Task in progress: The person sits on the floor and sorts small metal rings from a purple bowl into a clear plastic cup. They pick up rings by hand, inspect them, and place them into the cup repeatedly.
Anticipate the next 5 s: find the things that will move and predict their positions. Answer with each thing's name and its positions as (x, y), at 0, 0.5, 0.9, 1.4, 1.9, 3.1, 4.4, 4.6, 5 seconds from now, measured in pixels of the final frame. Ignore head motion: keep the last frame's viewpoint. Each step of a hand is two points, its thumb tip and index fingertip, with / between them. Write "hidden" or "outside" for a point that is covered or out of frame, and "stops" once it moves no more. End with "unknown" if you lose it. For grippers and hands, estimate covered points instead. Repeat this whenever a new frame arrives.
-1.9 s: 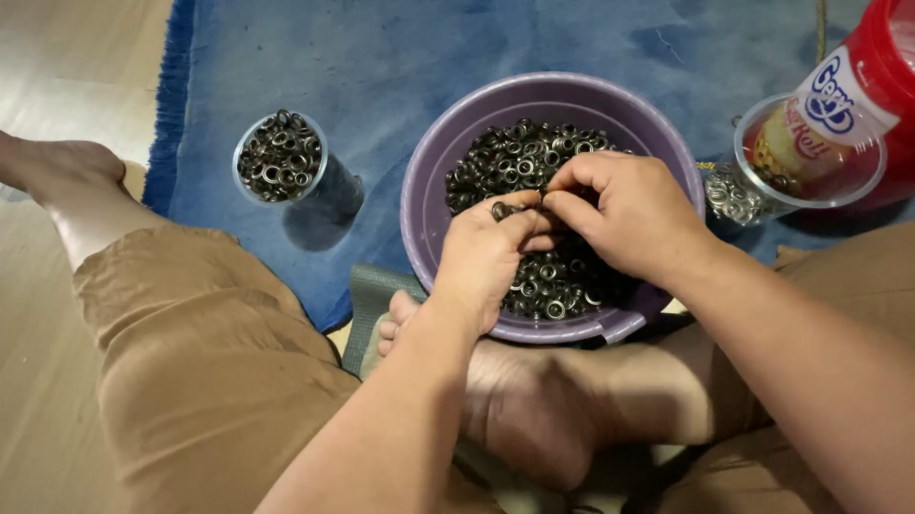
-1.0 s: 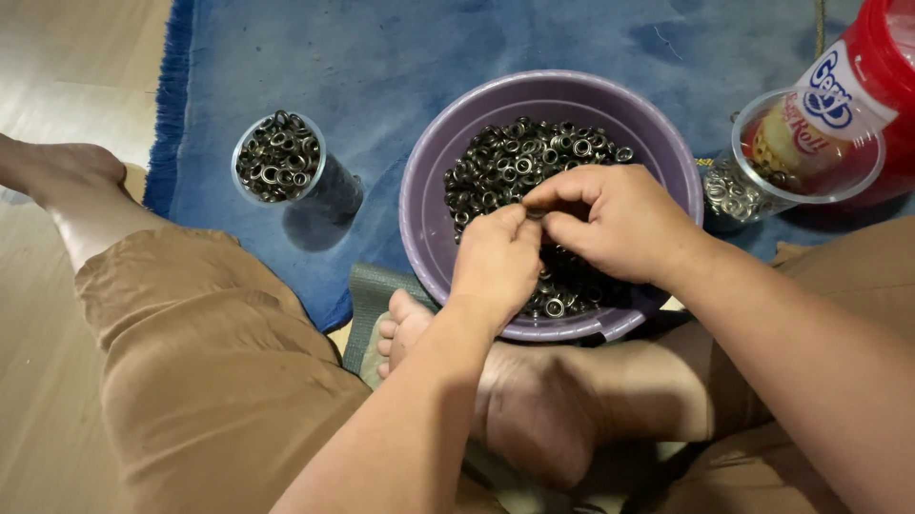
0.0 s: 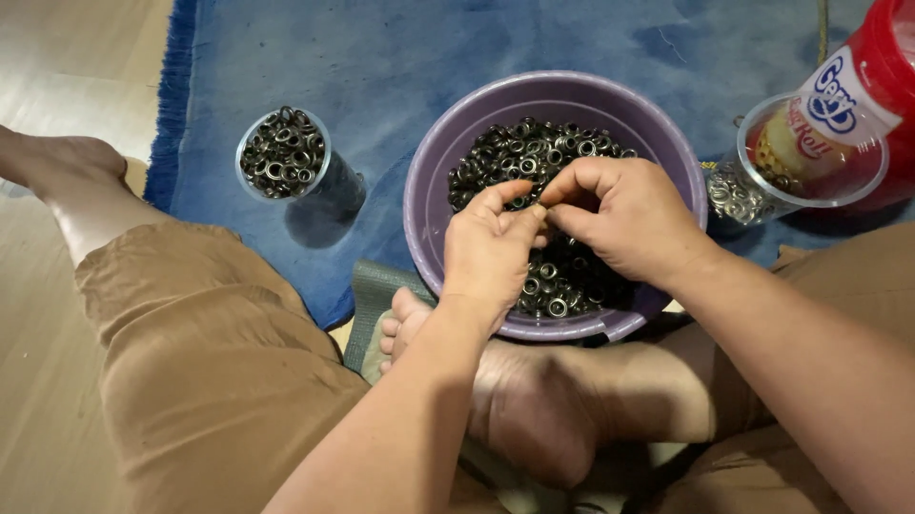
small metal ring: hidden hidden hidden (545, 201) (549, 202) (535, 233) (553, 202) (514, 202) (516, 202)
left hand: (537, 213)/(530, 186) (545, 193)/(543, 206) (523, 244)/(501, 238) (542, 206)/(548, 201) (539, 209)/(542, 196) (529, 215)/(508, 184) (543, 223)/(544, 201) (538, 202)/(540, 200) (544, 204)/(549, 204)
right hand: (552, 211)/(539, 197) (552, 215)/(543, 206) (770, 117)/(765, 123) (666, 111)/(667, 112) (564, 198)/(554, 192) (532, 250)/(531, 226) (553, 208)/(559, 209) (548, 226)/(544, 212) (553, 218)/(558, 216)

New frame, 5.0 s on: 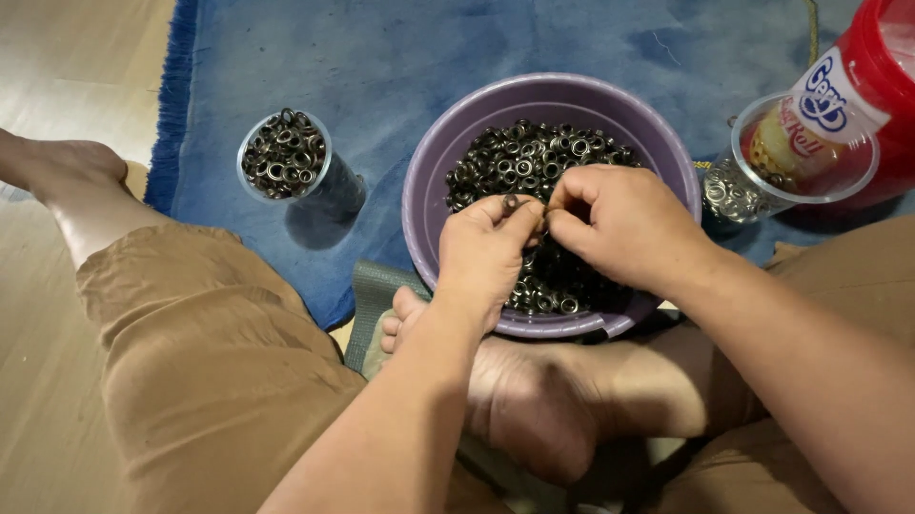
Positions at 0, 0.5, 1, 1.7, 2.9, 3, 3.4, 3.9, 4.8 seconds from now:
left hand: (540, 205)/(545, 204) (540, 252)/(550, 244) (546, 252)/(553, 264) (529, 220)/(531, 197) (523, 207)/(537, 201) (528, 211)/(539, 200) (524, 204)/(530, 196) (542, 213)/(539, 207) (519, 218)/(470, 214)
right hand: (549, 218)/(554, 217) (563, 275)/(553, 272) (571, 253)/(562, 260) (545, 224)/(530, 196) (536, 221)/(518, 203) (546, 220)/(533, 206) (534, 224)/(524, 201) (556, 219)/(546, 214) (560, 257)/(525, 225)

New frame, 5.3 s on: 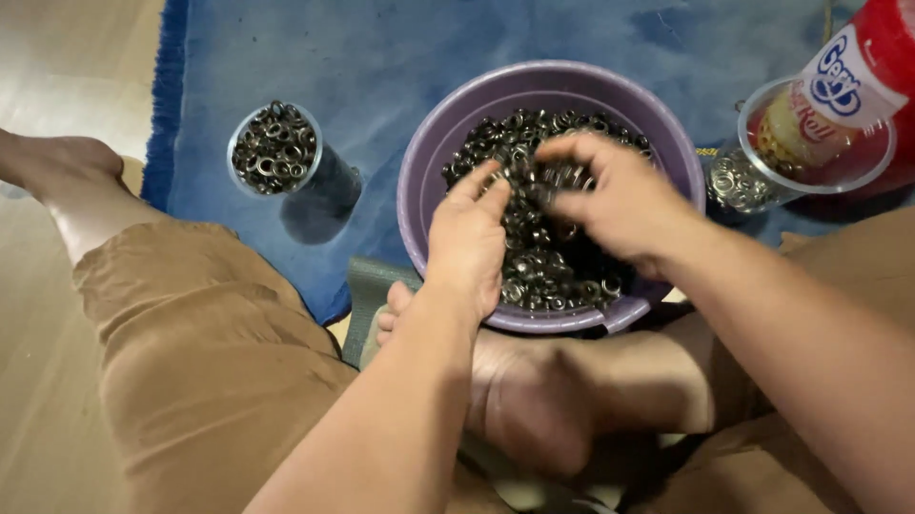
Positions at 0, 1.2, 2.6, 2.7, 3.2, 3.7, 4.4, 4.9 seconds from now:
left hand: (507, 181)/(496, 159) (524, 193)/(530, 185) (557, 209)/(560, 198) (549, 209)/(553, 189) (555, 211)/(549, 187) (521, 200)/(517, 188) (532, 195)/(535, 184) (535, 205)/(529, 193)
right hand: (550, 208)/(535, 154) (570, 161)/(558, 131) (615, 140)/(611, 125) (568, 186)/(546, 174) (547, 203)/(549, 193) (536, 216)/(528, 209) (549, 189)/(538, 179) (559, 199)/(552, 187)

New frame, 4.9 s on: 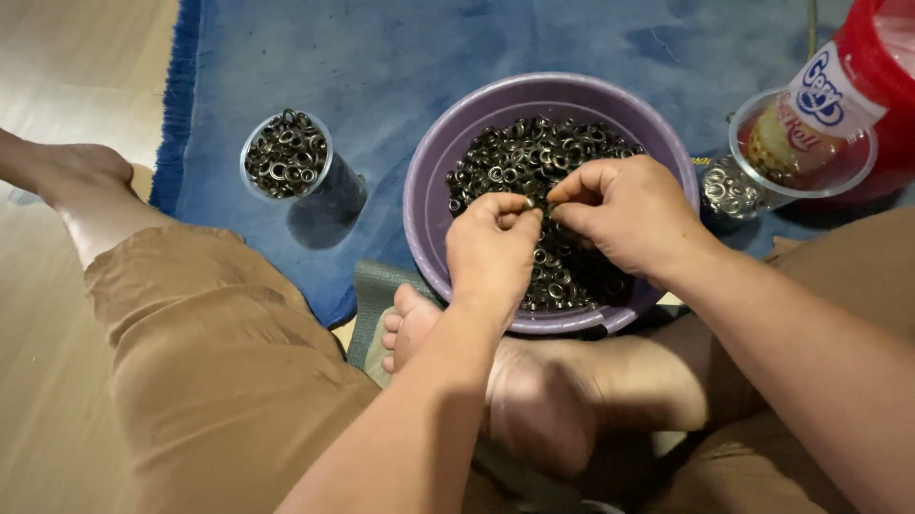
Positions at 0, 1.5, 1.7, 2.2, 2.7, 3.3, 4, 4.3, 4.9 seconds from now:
clump of dark metal rings: hidden (509, 205) (520, 176) (539, 198) (541, 198) (528, 203) (545, 197) (547, 201) hidden
left hand: (535, 215)/(529, 203) (540, 208)/(499, 201) (520, 186)/(508, 169) (541, 210)/(543, 216) (540, 212)/(540, 194) (519, 220)/(514, 201) (552, 221)/(547, 205) (556, 214)/(551, 199) (546, 226)/(545, 215)
right hand: (558, 209)/(551, 197) (530, 243)/(517, 195) (550, 169)/(542, 154) (558, 198)/(532, 187) (552, 201)/(545, 195) (549, 215)/(535, 194) (558, 200)/(549, 184) (556, 204)/(555, 179) (577, 214)/(543, 172)

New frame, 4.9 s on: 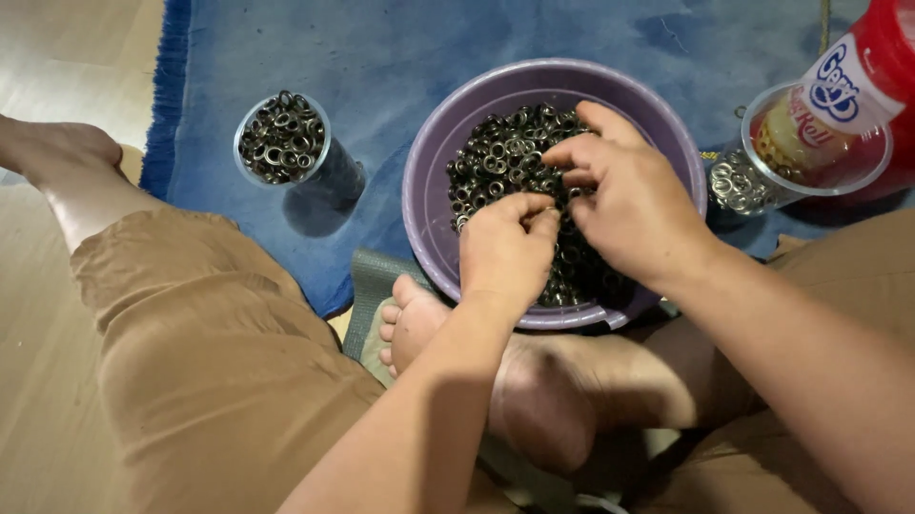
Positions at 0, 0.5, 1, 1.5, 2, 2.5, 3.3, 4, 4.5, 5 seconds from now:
clump of dark metal rings: hidden hidden hidden (563, 173) (597, 186) (553, 191) hidden hidden hidden hidden
left hand: (551, 217)/(550, 206) (543, 203)/(543, 204) (535, 219)/(494, 187) (525, 180)/(523, 170) (528, 196)/(524, 175) (542, 188)/(550, 183) (542, 192)/(549, 189) (541, 192)/(547, 193) (548, 192)/(557, 188) (526, 158)/(536, 148)
right hand: (584, 205)/(550, 160) (774, 91)/(736, 78) (633, 161)/(620, 144) (578, 176)/(568, 159) (590, 174)/(580, 154) (560, 202)/(552, 187) (690, 143)/(674, 149) (770, 98)/(767, 88) (571, 212)/(569, 208) (784, 118)/(796, 117)

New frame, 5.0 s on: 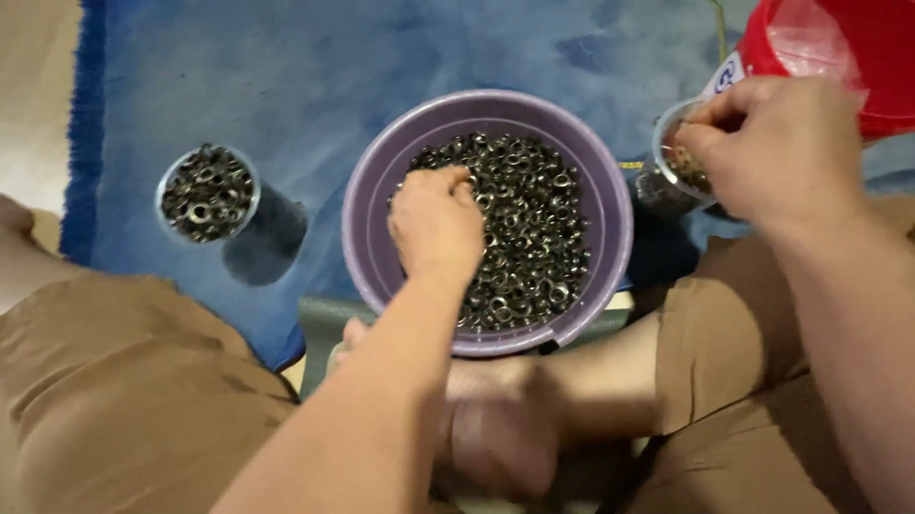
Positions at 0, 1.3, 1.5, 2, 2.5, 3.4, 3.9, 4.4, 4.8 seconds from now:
left hand: (459, 186)/(469, 175) (521, 244)/(525, 230) (523, 254)/(525, 245) (500, 242)/(509, 234) (507, 263)/(483, 243) (498, 241)/(497, 229) (485, 254)/(494, 230) (500, 255)/(507, 256) (494, 247)/(456, 211)
right hand: (684, 131)/(694, 128) (522, 229)/(525, 224) (515, 234)/(522, 228) (512, 238)/(508, 233) (682, 136)/(669, 134) (508, 241)/(502, 233) (515, 237)/(502, 230) (690, 121)/(678, 102) (655, 126)/(633, 121)

